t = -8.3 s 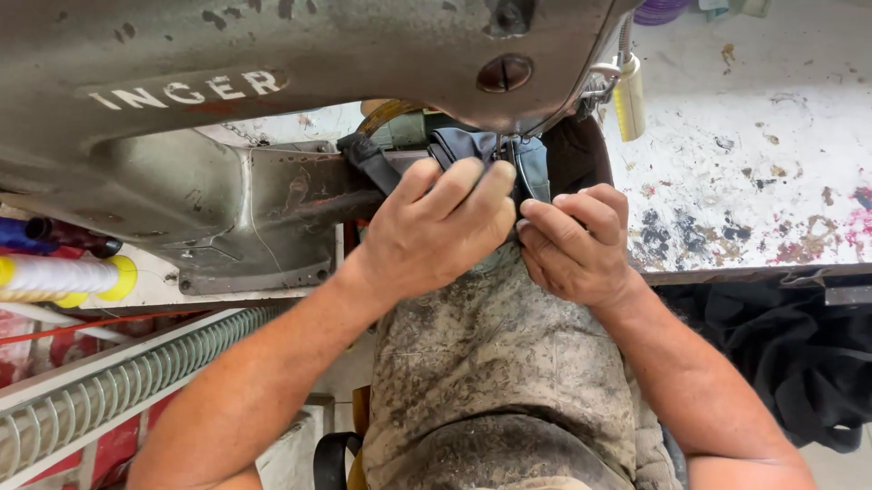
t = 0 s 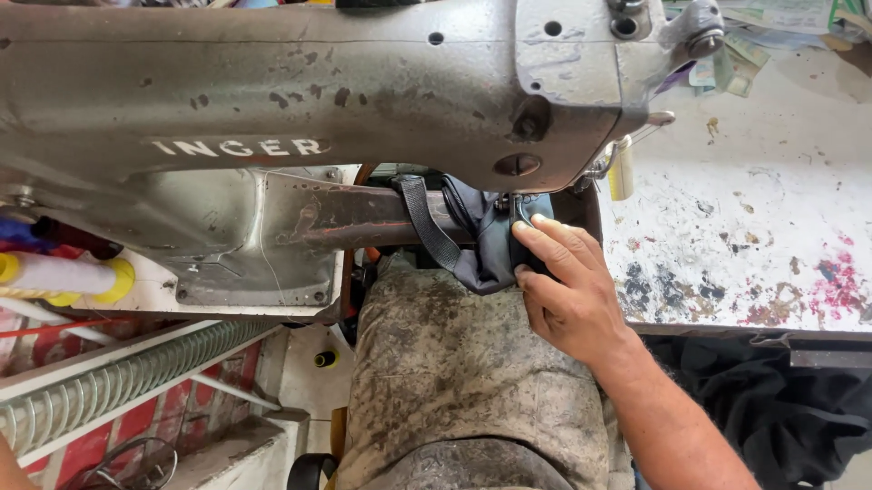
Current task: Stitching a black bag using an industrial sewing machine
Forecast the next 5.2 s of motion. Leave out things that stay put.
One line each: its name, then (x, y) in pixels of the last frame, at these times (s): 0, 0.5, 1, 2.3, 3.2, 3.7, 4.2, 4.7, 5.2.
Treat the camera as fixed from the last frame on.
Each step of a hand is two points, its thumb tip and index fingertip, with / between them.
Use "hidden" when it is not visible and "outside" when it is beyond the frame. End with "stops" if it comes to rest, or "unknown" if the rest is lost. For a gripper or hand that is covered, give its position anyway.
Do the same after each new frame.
black fabric bag with strap: (488, 234) (489, 237) (484, 230) (502, 229) (496, 228) (495, 225) (494, 221) stops
right hand: (519, 267)/(517, 279) (518, 268)/(518, 281) (516, 268)/(517, 276) (524, 263)/(517, 276) (536, 270)/(527, 276) (534, 274)/(534, 276) (531, 278)/(520, 280) (521, 271)/(541, 276) (535, 276)/(533, 267)

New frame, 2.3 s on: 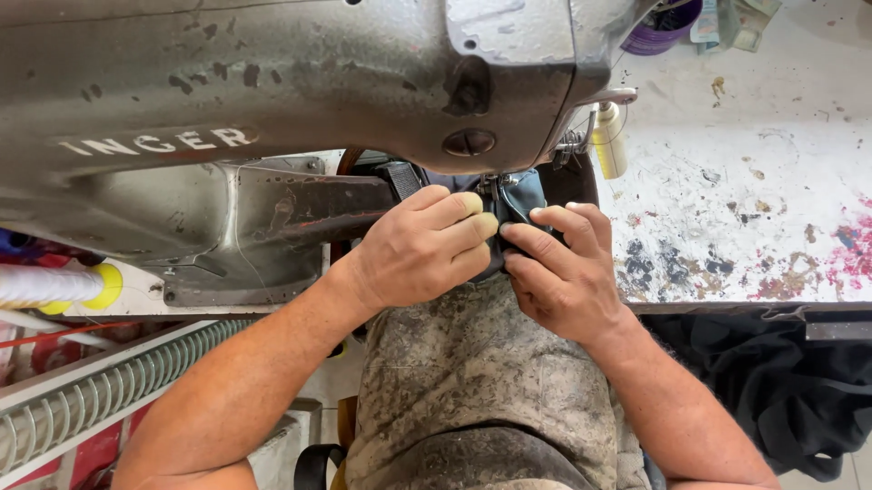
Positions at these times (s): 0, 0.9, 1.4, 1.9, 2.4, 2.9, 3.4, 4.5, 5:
black fabric bag with strap: (488, 218) (482, 216) (480, 213) (479, 209) (477, 207) (477, 204) (471, 201) (467, 211) (467, 213)
left hand: (496, 239)/(478, 246) (485, 242)/(481, 253) (485, 239)/(477, 261) (497, 248)/(484, 256) (493, 252)/(491, 259) (487, 252)/(488, 257) (486, 251)/(485, 263) (492, 263)/(438, 223) (495, 260)/(463, 221)
right hand: (515, 252)/(508, 266) (528, 258)/(518, 266) (526, 263)/(525, 266) (523, 267)/(510, 270) (512, 260)/(531, 266) (527, 264)/(524, 256) (497, 272)/(516, 246) (521, 274)/(504, 262) (514, 278)/(508, 269)

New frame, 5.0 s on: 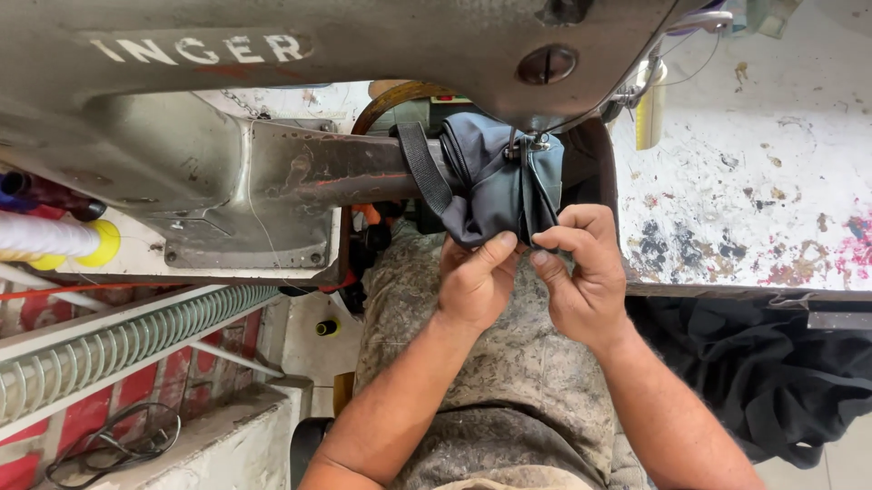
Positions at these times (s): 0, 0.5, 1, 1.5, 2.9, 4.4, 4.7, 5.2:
left hand: (518, 233)/(486, 191) (525, 236)/(507, 205) (519, 218)/(500, 191) (521, 231)/(507, 200) (516, 214)/(497, 183) (520, 189)/(511, 187) (525, 182)/(521, 192) (523, 209)/(516, 203)
right hand: (539, 248)/(535, 238) (541, 250)/(523, 237) (561, 244)/(549, 211) (547, 246)/(527, 223) (539, 155)/(530, 136) (544, 137)/(528, 140) (545, 136)/(529, 140) (550, 219)/(543, 196)

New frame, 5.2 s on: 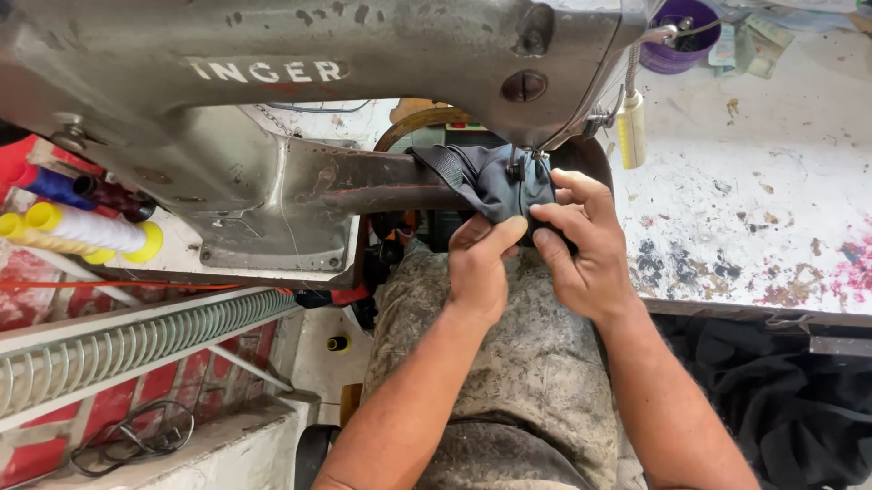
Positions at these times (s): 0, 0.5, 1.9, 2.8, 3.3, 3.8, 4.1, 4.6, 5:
left hand: (521, 222)/(515, 217) (501, 249)/(503, 235) (497, 233)/(507, 222) (523, 234)/(518, 225) (511, 229)/(507, 220) (512, 245)/(516, 214) (507, 272)/(518, 231) (501, 203)/(492, 212) (500, 192)/(499, 158)
right hand: (541, 226)/(535, 205) (520, 233)/(521, 215) (514, 232)/(524, 220) (539, 247)/(515, 212) (521, 256)/(529, 228) (509, 238)/(524, 211) (516, 223)/(524, 212) (527, 216)/(525, 221) (528, 213)/(524, 218)

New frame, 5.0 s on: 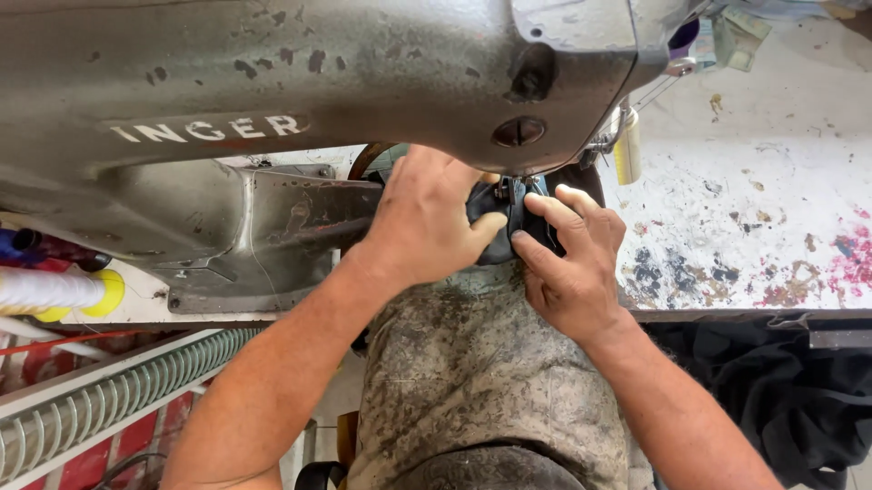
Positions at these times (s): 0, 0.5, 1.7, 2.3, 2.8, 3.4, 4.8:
black fabric bag with strap: (493, 215) (492, 216) (501, 212) (494, 211) (494, 209) (500, 206) (475, 198)
left hand: (492, 218)/(488, 182) (491, 220)/(483, 187) (518, 234)/(504, 231) (507, 236)/(500, 228) (500, 222)/(493, 218) (486, 210)/(488, 210) outside
right hand: (523, 238)/(519, 242) (522, 238)/(518, 243) (523, 236)/(521, 243) (524, 236)/(521, 241) (530, 229)/(525, 237) (531, 219)/(523, 217) (532, 218)/(527, 219)

